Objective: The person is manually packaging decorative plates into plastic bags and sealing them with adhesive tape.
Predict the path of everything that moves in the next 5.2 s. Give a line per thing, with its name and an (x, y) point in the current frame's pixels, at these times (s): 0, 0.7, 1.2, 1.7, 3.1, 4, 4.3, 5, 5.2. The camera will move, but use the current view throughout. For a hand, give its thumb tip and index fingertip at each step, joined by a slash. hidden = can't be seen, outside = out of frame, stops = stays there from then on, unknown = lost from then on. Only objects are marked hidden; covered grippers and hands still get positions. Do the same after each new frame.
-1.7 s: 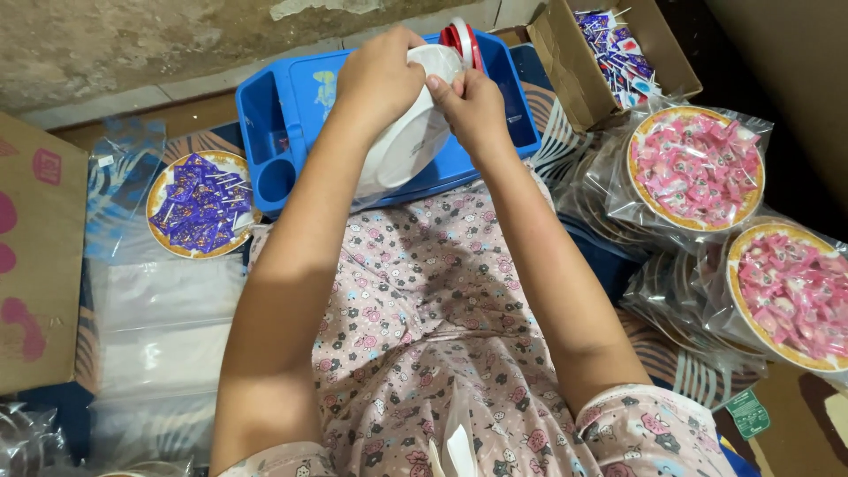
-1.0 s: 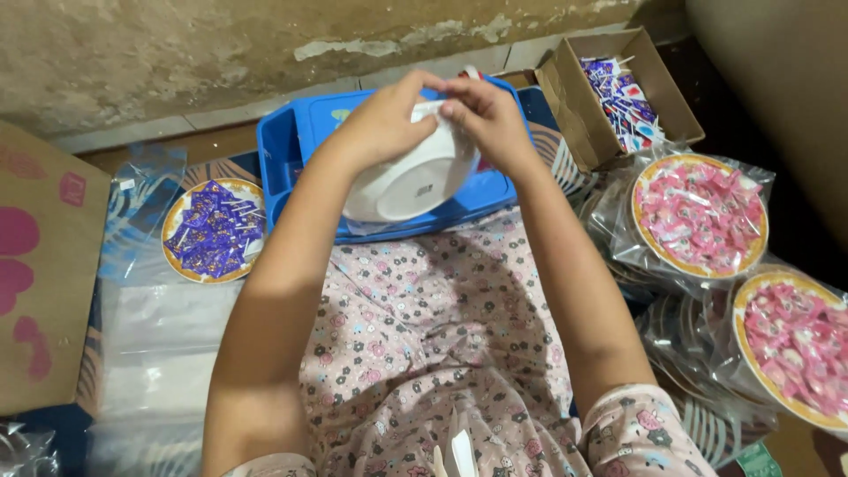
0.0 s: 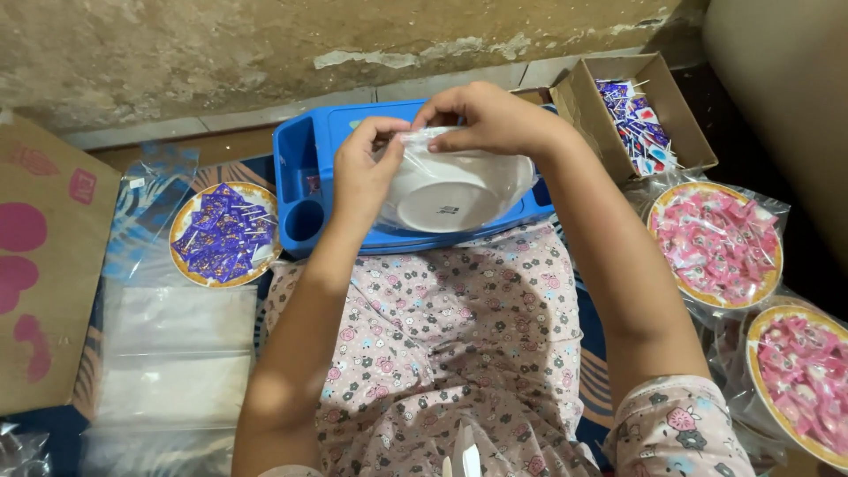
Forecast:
plastic-wrapped plate of pink candies: (457, 180) (462, 181) (454, 180) (455, 182) (408, 159) (426, 172) (430, 175) stops
left hand: (402, 144)/(405, 131) (418, 146)/(413, 138) (397, 137)/(409, 127) (422, 155)/(414, 155) (375, 135)/(367, 142) (410, 155)/(398, 159) (417, 158)/(405, 162) (419, 165)/(412, 168) (422, 167)/(414, 168)
right hand: (438, 152)/(418, 133) (438, 139)/(425, 137) (443, 137)/(437, 139) (443, 143)/(433, 144) (514, 165)/(517, 178) (513, 184)/(521, 192) (469, 150)/(465, 159) (424, 146)/(431, 162) (425, 147)/(435, 161)

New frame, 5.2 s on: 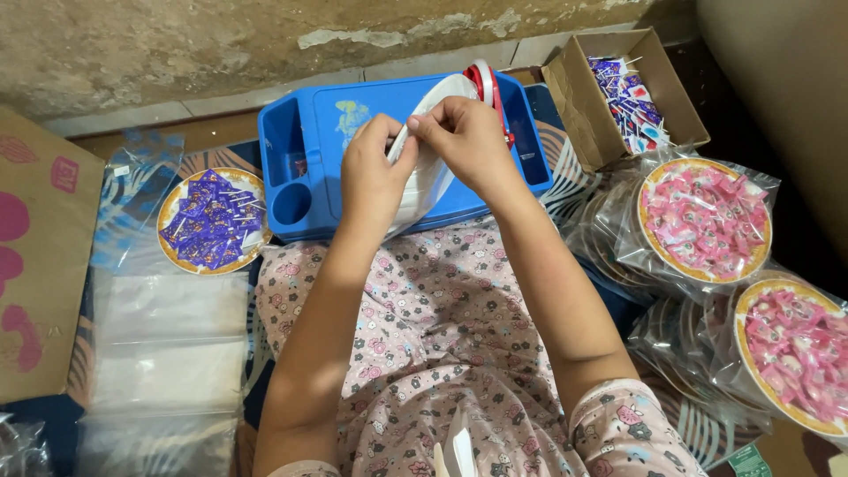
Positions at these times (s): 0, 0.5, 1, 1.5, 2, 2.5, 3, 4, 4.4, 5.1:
plastic-wrapped plate of pink candies: (424, 156) (426, 152) (423, 152) (419, 145) (419, 149) (418, 168) (400, 171) (413, 148) stops
left hand: (413, 142)/(404, 144) (411, 140)/(411, 139) (410, 139)/(409, 136) (398, 138)/(399, 134) (395, 139)/(396, 133) (387, 149)/(382, 124) (283, 161)/(315, 126) (384, 125)/(388, 89) (370, 110)/(384, 74) (389, 122)/(400, 88)
right hand: (415, 121)/(426, 136) (420, 119)/(435, 121) (421, 122)/(438, 124) (417, 125)/(440, 130) (440, 146)/(456, 143) (402, 133)/(397, 114) (482, 138)/(478, 133) (438, 84)/(427, 76) (451, 87)/(440, 79) (446, 110)/(423, 79)

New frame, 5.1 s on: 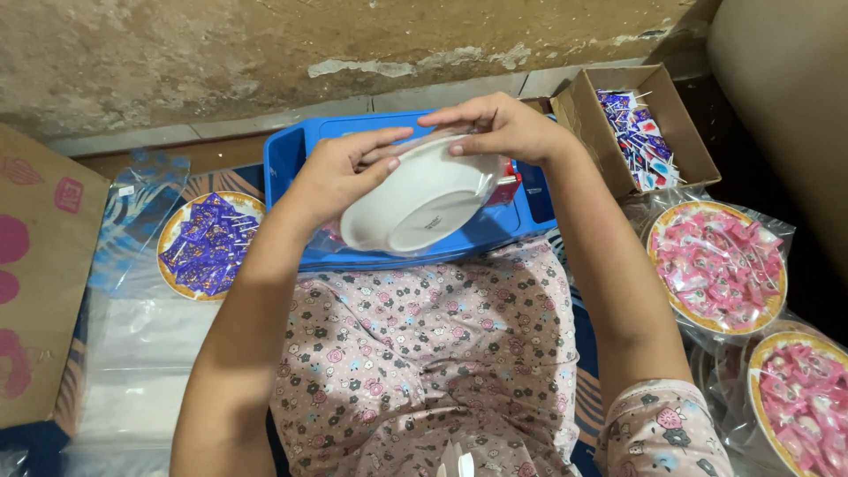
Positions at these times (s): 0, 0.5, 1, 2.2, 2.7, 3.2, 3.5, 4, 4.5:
left hand: (392, 164)/(405, 130) (387, 154)/(400, 129) (386, 167)/(411, 149) (384, 164)/(418, 149) (389, 169)/(424, 155) (401, 172)/(435, 155) (405, 175)/(439, 159) (414, 178)/(445, 164) (405, 170)/(438, 157)
right hand: (451, 153)/(428, 121) (450, 137)/(428, 124) (471, 128)/(449, 118) (512, 184)/(513, 183) (502, 190)/(507, 198) (507, 169)/(492, 180) (472, 175)/(465, 192) (461, 172)/(467, 193) (466, 182)/(469, 185)

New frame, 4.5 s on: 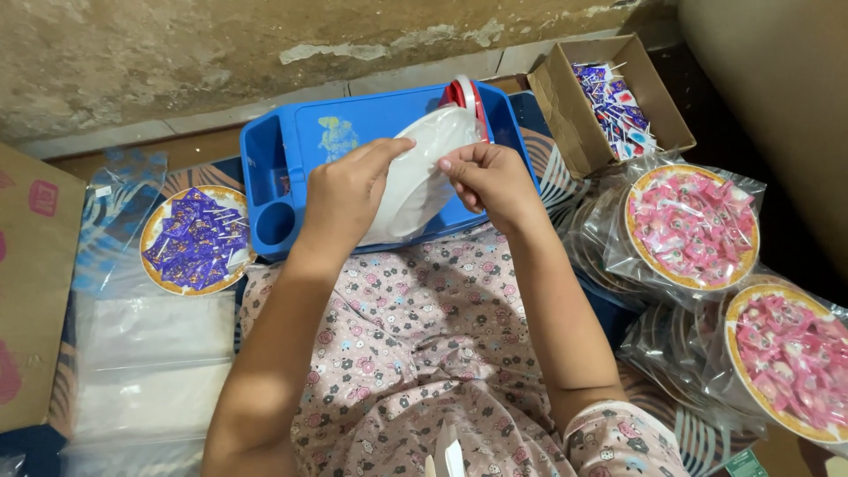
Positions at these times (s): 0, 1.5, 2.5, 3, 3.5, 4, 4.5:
plastic-wrapped plate of pink candies: (415, 176) (416, 174) (410, 178) (382, 178) stops
left hand: (382, 154)/(414, 139) (377, 152)/(417, 138) (278, 175)/(290, 139) (335, 165)/(340, 142) (337, 163)/(347, 141) (345, 163)/(354, 138) (350, 156)/(352, 140)
right hand: (444, 163)/(448, 167) (431, 173)/(450, 185) (473, 126)/(466, 130) (463, 155)/(456, 153) (408, 108)/(387, 86) (380, 95)/(375, 89) (407, 117)/(385, 109)

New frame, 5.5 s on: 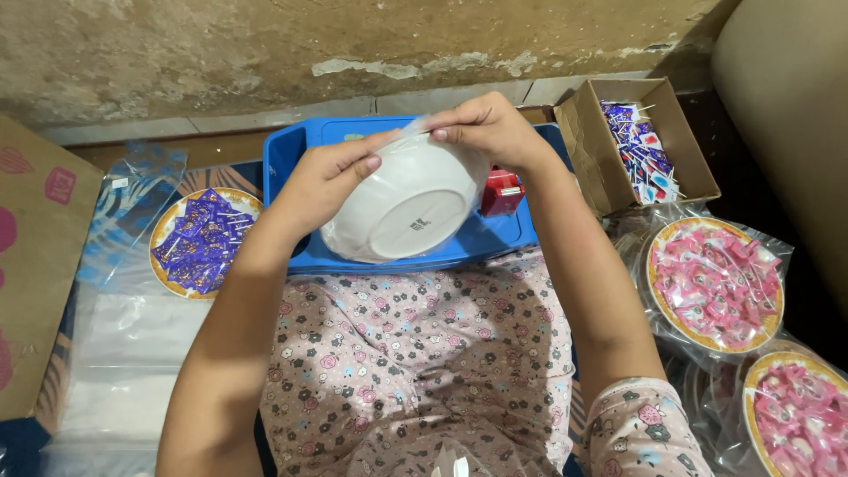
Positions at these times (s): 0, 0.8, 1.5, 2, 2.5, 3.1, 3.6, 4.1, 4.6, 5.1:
plastic-wrapped plate of pink candies: (404, 197) (409, 205) (416, 210) (414, 210) (415, 210) (416, 213) (411, 214) (414, 212) stops
left hand: (377, 158)/(394, 136) (376, 176)/(396, 167) (381, 183)/(405, 175) (382, 183)/(404, 174) (380, 187)/(404, 176) (386, 187)/(414, 171) (388, 192)/(419, 175) (385, 191)/(415, 176) (390, 187)/(418, 175) (391, 183)/(416, 171)
right hand: (437, 140)/(426, 126) (461, 137)/(439, 125) (509, 171)/(515, 174) (517, 198)/(512, 207) (509, 202)/(511, 211) (507, 209)/(515, 169) (455, 191)/(472, 177) (456, 202)/(477, 191) (449, 208)/(472, 213) (443, 200)/(462, 219)

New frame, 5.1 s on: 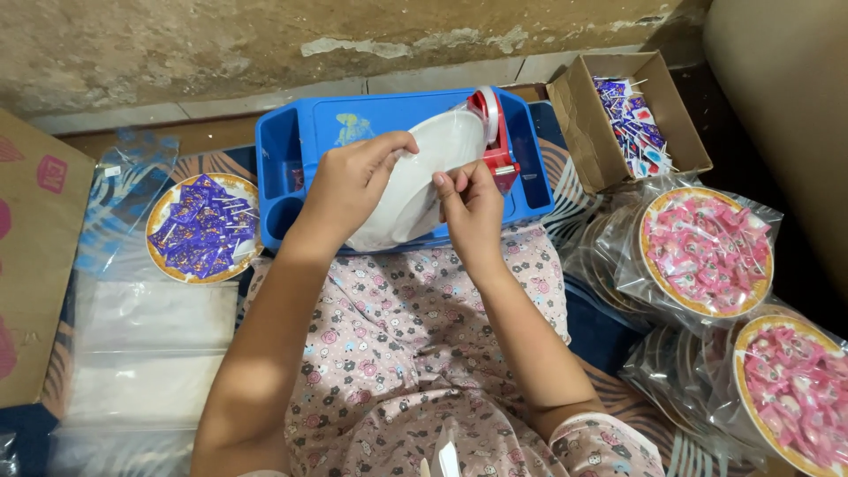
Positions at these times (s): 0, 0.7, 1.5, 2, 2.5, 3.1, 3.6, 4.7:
plastic-wrapped plate of pink candies: (416, 180) (418, 185) (405, 215) (404, 214) (322, 195) (148, 264) (176, 255) (149, 235)
left hand: (389, 153)/(413, 140) (385, 164)/(410, 151) (377, 279)/(401, 288) (324, 242)/(315, 217) (241, 241)/(225, 211) (86, 322)/(60, 301) (129, 299)/(111, 284) (360, 220)/(357, 199)
right hand: (440, 172)/(459, 190) (472, 179)/(486, 170) (463, 238)/(472, 212) (458, 253)/(474, 212) (391, 228)/(405, 177) (203, 261)/(211, 239) (208, 250)/(236, 222) (382, 220)/(380, 204)

